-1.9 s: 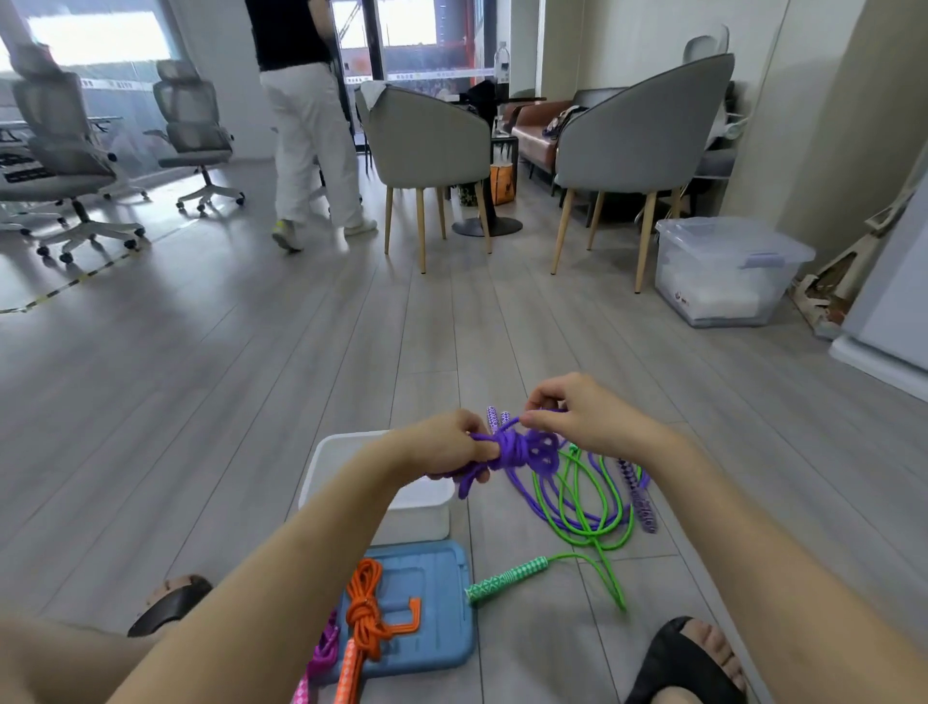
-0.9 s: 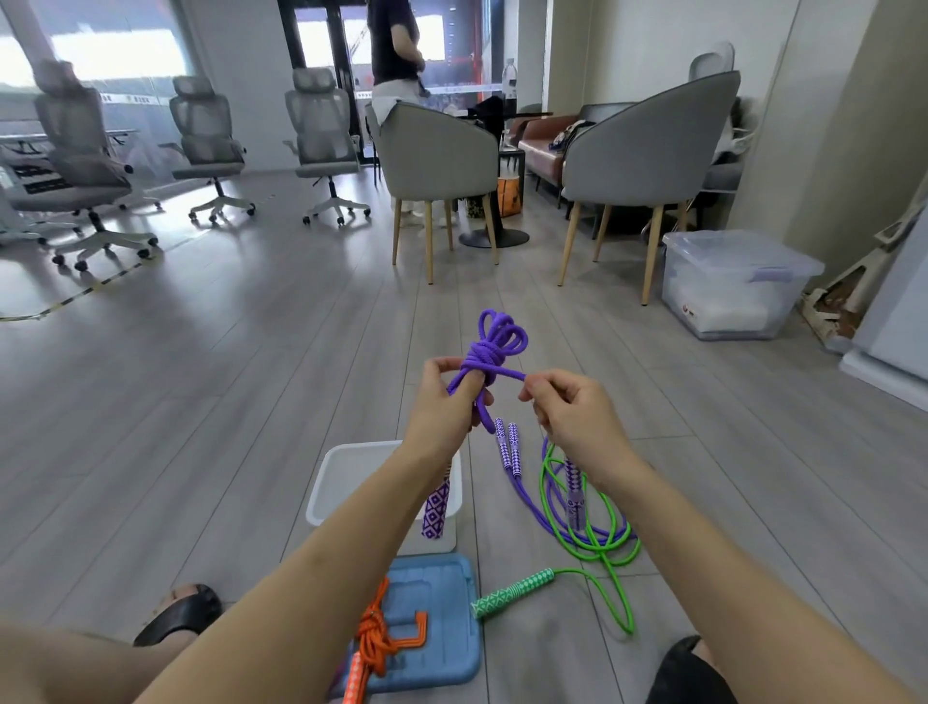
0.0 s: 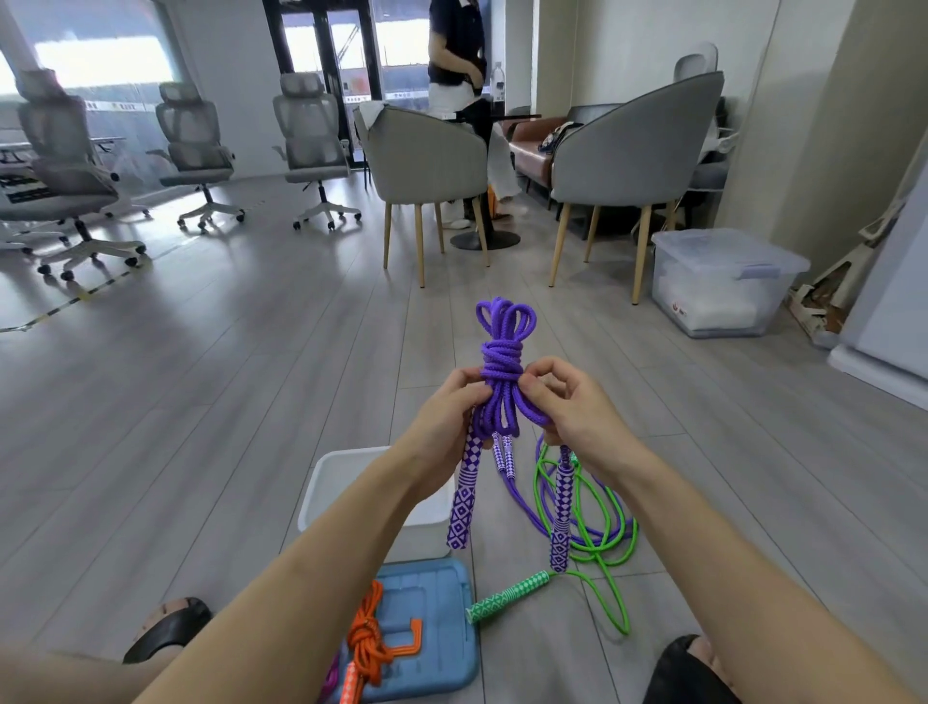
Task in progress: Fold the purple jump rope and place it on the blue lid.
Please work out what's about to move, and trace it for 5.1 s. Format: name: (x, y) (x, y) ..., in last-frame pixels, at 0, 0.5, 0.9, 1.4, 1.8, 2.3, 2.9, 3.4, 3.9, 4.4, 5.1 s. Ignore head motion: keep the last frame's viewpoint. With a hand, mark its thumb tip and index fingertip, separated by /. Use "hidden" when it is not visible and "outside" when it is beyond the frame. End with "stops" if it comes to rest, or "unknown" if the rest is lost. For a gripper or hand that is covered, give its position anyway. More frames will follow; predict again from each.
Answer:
purple jump rope with patterned handles: (502, 369) (509, 363) (494, 374) (502, 397) (506, 414) (490, 400) (491, 407) (491, 406) (468, 377) (483, 386) (506, 388)
left hand: (488, 392)/(502, 387) (509, 385)/(526, 387) (509, 411)/(514, 398) (509, 436)/(509, 407) (498, 448)/(490, 405) (488, 401)/(507, 405) (502, 414)/(494, 400) (507, 426)/(508, 402) (479, 387)/(483, 399) (495, 402)/(500, 408) (513, 414)/(522, 401)
right hand: (522, 375)/(523, 386) (525, 368)/(530, 372) (514, 396)/(515, 385) (512, 434)/(521, 405) (516, 449)/(525, 424) (508, 417)/(495, 403) (510, 402)/(508, 411) (513, 407)/(500, 408) (523, 459)/(527, 458) (536, 388)/(530, 398) (550, 375)/(539, 380)

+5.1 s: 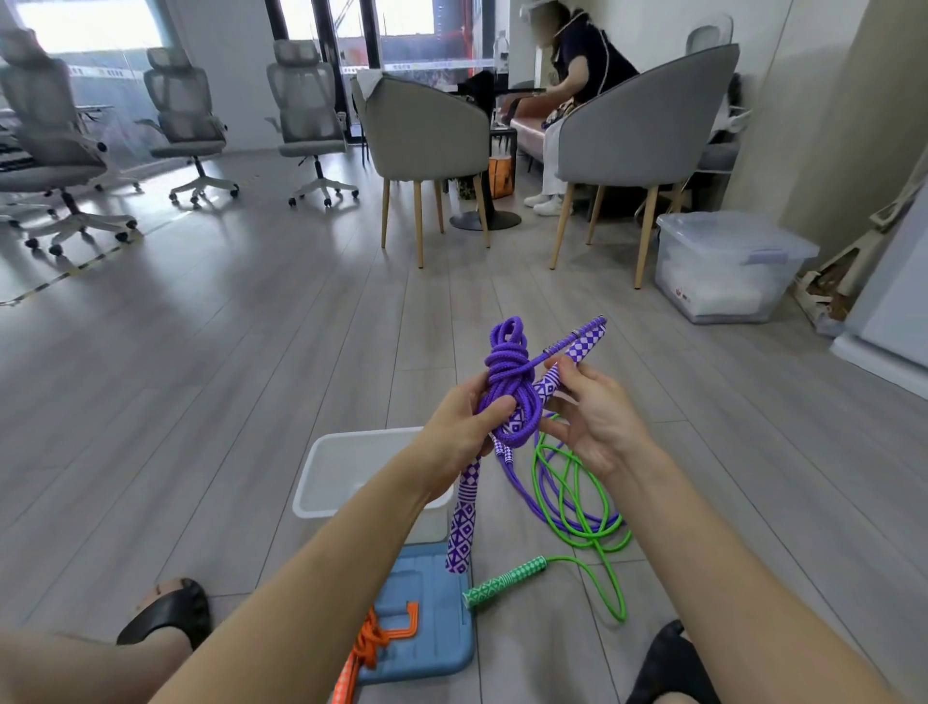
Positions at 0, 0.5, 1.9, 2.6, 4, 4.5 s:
purple jump rope with patterned handles: (509, 373) (524, 360) (508, 365) (463, 334) (427, 360) (512, 423)
left hand: (516, 401)/(525, 388) (503, 393)/(525, 388) (531, 388)/(524, 381) (481, 342)/(469, 329) (445, 356)/(445, 364) (532, 435)/(528, 420)
right hand: (555, 360)/(543, 365) (569, 361)/(562, 367) (533, 376)/(513, 363) (489, 458)/(489, 371) (482, 460)/(478, 459) (533, 370)/(526, 337)

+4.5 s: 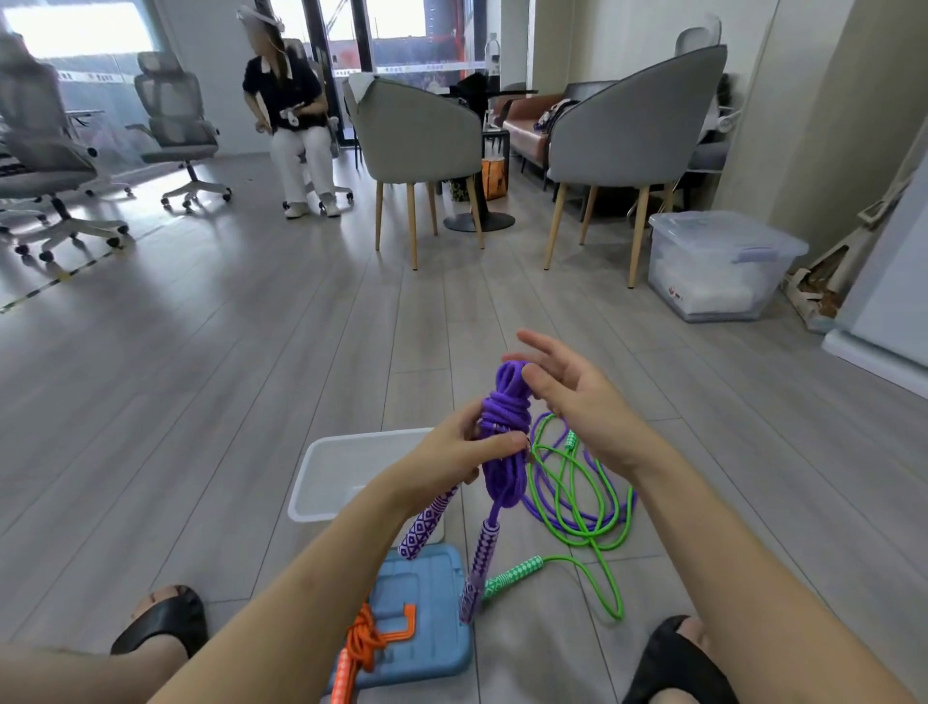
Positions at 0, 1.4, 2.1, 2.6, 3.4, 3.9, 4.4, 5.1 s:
purple jump rope with patterned handles: (505, 424) (529, 452) (528, 450) (508, 445) (520, 454) (462, 451) (414, 528) (400, 608)
left hand: (524, 435)/(521, 420) (519, 423)/(543, 423) (517, 421)/(536, 428) (496, 423)/(508, 425) (513, 439)/(518, 428) (445, 438)/(452, 435) (355, 528)/(366, 515) (346, 622)/(349, 606)
right hand: (525, 371)/(517, 338) (538, 373)/(526, 372) (544, 364)/(541, 361) (522, 397)/(513, 391) (531, 389)/(531, 396) (462, 450)/(457, 428) (414, 516)/(409, 505) (387, 594)/(402, 604)

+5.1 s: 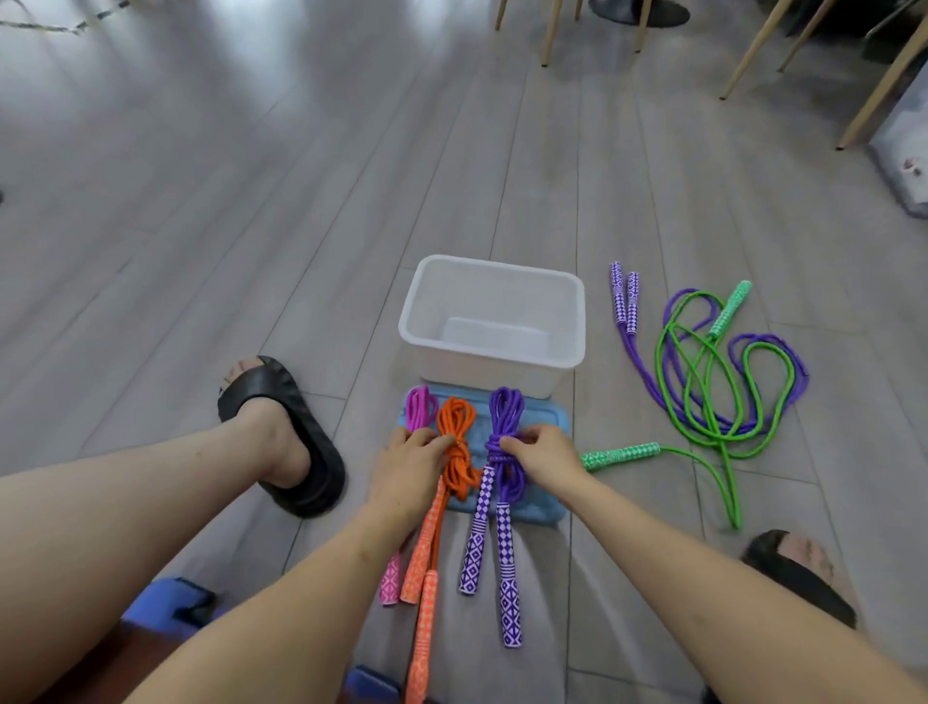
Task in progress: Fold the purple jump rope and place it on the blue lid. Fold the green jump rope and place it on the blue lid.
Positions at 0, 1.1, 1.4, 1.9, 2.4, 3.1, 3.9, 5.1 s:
green jump rope: (713, 392) (726, 389) (753, 382) (768, 361) (773, 274) (749, 299) (665, 245) (737, 315)
left hand: (451, 453)/(451, 438) (558, 444)/(570, 416) (644, 430)/(641, 410) (669, 321)/(697, 336) (754, 268)/(776, 268) (772, 284)/(793, 289) (654, 215)/(679, 228) (749, 304)/(758, 329)
right hand: (496, 439)/(508, 452) (691, 476)/(704, 459) (711, 432)/(706, 431) (788, 364)/(781, 373) (861, 284)/(863, 261) (795, 307)/(789, 286) (744, 350)/(734, 348) (775, 317)/(782, 308)

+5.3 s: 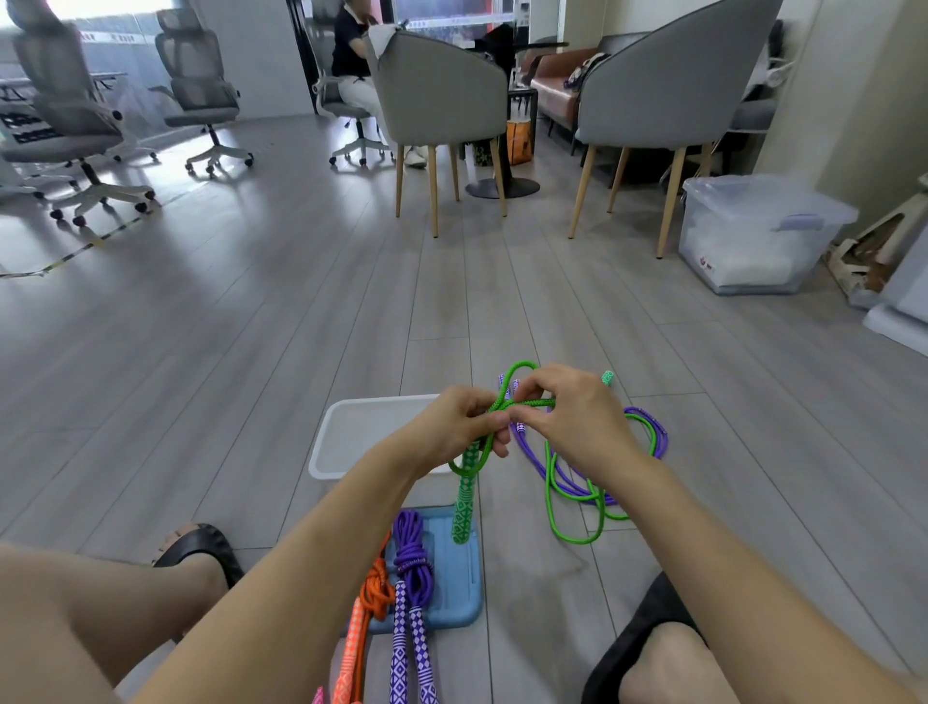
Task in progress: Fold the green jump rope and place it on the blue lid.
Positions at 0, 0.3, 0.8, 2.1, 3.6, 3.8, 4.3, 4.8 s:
green jump rope: (497, 412) (471, 379) (492, 380) (412, 369) (466, 395) (468, 395) (457, 391) (380, 361)
left hand: (504, 415)/(509, 428) (471, 371)/(485, 384) (492, 374)/(513, 375) (407, 334)/(422, 349) (473, 378)/(479, 394) (476, 378)/(493, 382) (453, 369)/(467, 382) (376, 326)/(387, 347)
right hand: (508, 408)/(519, 400) (566, 375)/(575, 393) (541, 382)/(530, 360) (506, 406)/(505, 413) (525, 383)/(518, 380) (511, 394)/(500, 374) (481, 408)/(485, 410) (496, 420)/(497, 428)

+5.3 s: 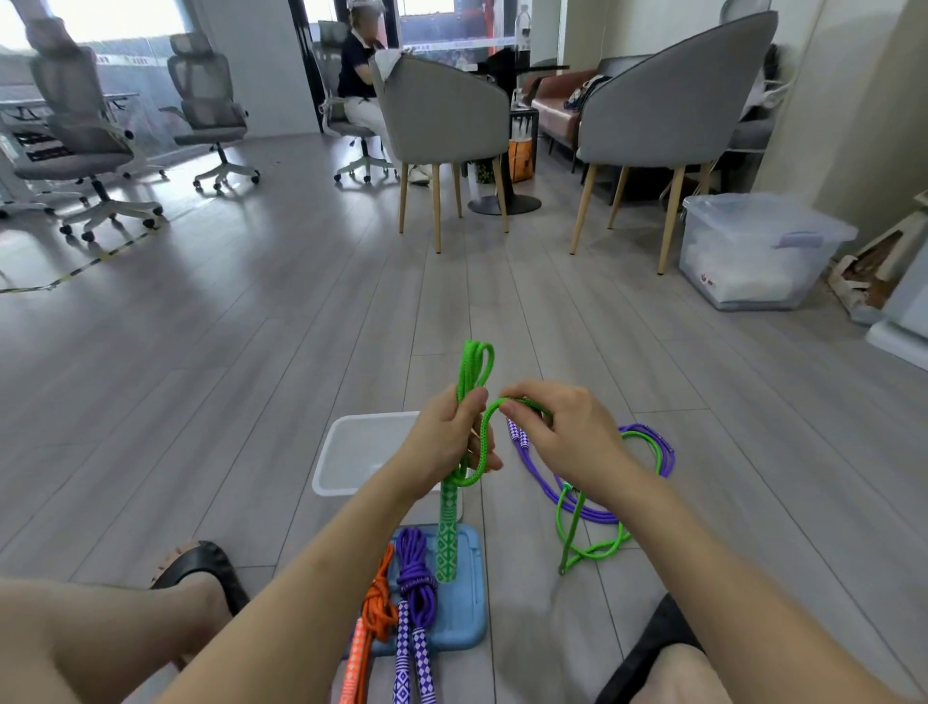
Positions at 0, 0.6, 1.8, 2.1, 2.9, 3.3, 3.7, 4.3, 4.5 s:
green jump rope: (471, 409) (493, 427) (472, 408) (463, 401) (429, 392) (480, 423) (493, 438) (468, 431) (465, 438)
left hand: (482, 390)/(486, 412) (511, 403)/(522, 426) (482, 389)/(488, 416) (466, 389)/(484, 405) (437, 362)/(446, 387) (490, 394)/(506, 426) (516, 425)/(519, 444) (481, 398)/(488, 429) (481, 411)/(487, 440)
right hand: (506, 402)/(501, 401) (520, 405)/(531, 402) (514, 425)/(492, 396) (493, 438)/(474, 409) (499, 419)/(496, 416) (506, 409)/(515, 408) (521, 412)/(531, 416) (581, 406)/(577, 428) (577, 404)/(570, 408)

